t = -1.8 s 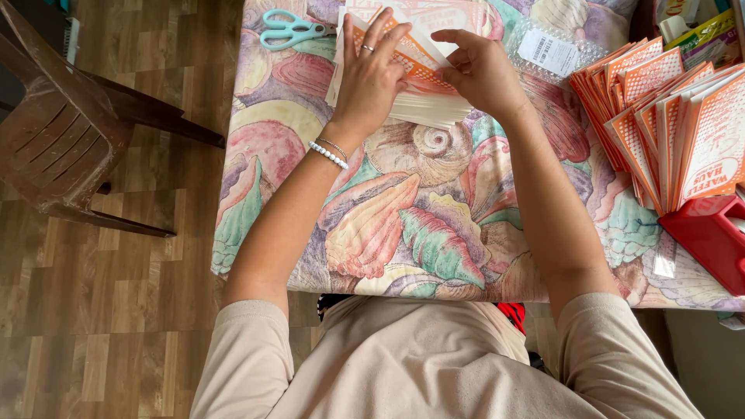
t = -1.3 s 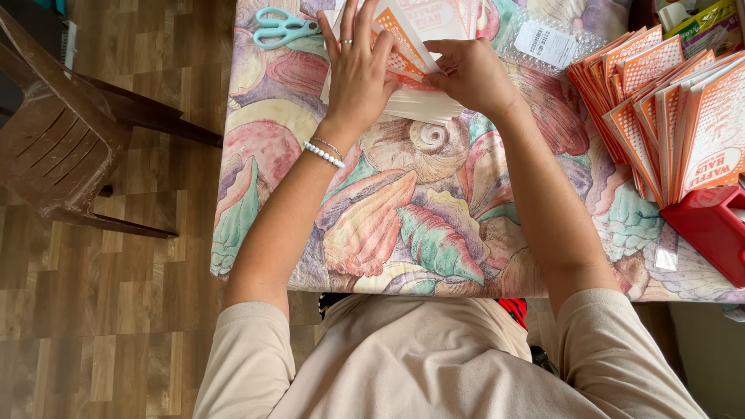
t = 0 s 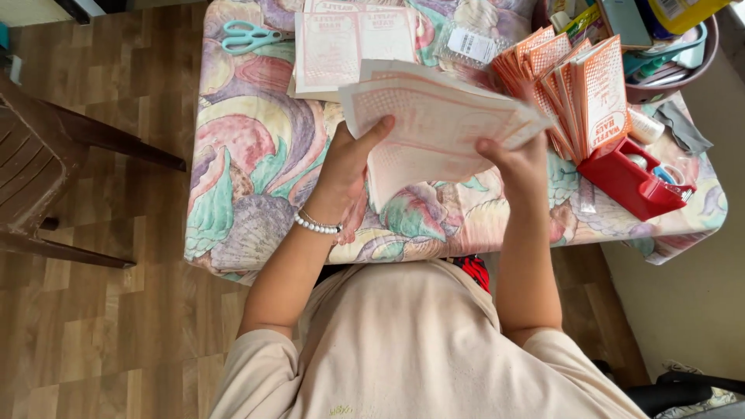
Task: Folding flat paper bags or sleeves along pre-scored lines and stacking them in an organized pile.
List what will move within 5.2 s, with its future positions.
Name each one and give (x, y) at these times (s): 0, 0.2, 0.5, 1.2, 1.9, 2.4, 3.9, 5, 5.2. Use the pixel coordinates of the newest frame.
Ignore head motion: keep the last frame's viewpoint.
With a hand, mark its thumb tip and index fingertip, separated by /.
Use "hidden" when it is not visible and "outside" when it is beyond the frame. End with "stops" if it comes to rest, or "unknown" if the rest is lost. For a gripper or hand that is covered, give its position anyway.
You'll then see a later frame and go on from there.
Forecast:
bunch of orange-printed white paper sheets: (433, 126) (414, 127) (422, 117) (431, 133) (432, 137) (435, 128) (442, 129) (399, 153) (406, 152)
left hand: (395, 116)/(388, 105) (384, 119)/(376, 121) (370, 114)/(370, 121) (370, 138)/(375, 134) (368, 138)/(377, 136) (369, 137)/(378, 135) (357, 142)/(360, 130) (336, 134)/(346, 135) (334, 138)/(338, 153)
right hand: (456, 140)/(502, 88) (446, 127)/(463, 117) (452, 120)/(476, 98) (450, 136)/(473, 116) (461, 131)/(477, 123) (453, 136)/(482, 118) (480, 144)/(484, 124) (443, 151)/(469, 110) (448, 144)/(470, 120)

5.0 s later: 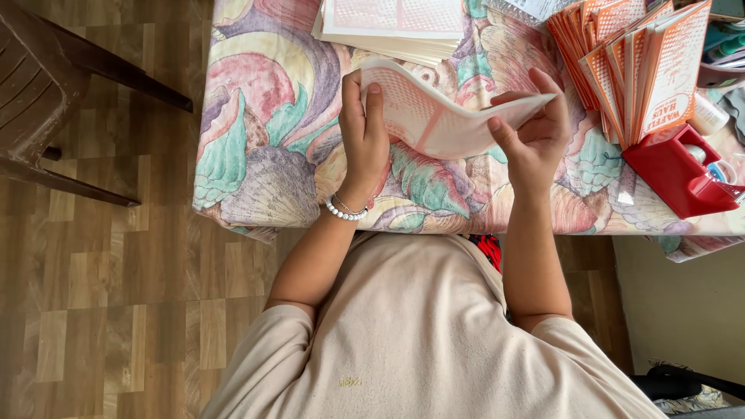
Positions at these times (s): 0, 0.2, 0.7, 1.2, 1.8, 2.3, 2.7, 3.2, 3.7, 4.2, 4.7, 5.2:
bunch of orange-printed white paper sheets: (440, 116) (447, 116) (448, 105) (448, 105) (446, 100) (450, 101) (449, 100) (454, 105) (456, 103) (453, 102) (466, 157) (441, 107)
left hand: (372, 86)/(382, 89) (369, 91)/(371, 110) (374, 93)/(376, 92) (373, 89)/(378, 90) (375, 88)/(381, 97) (372, 89)/(380, 102) (372, 89)/(379, 104) (375, 93)/(382, 108) (377, 92)/(383, 108) (380, 96)/(386, 109) (400, 107)/(408, 99) (370, 58)/(385, 54)
right hand: (491, 120)/(530, 73) (495, 112)/(525, 86) (494, 115)/(516, 96) (488, 114)/(512, 94) (481, 112)/(502, 104) (486, 107)/(498, 113) (485, 108)/(498, 110) (492, 107)/(506, 115) (508, 91)/(598, 32) (453, 64)/(457, 69) (458, 98)/(457, 96) (539, 62)/(533, 52)

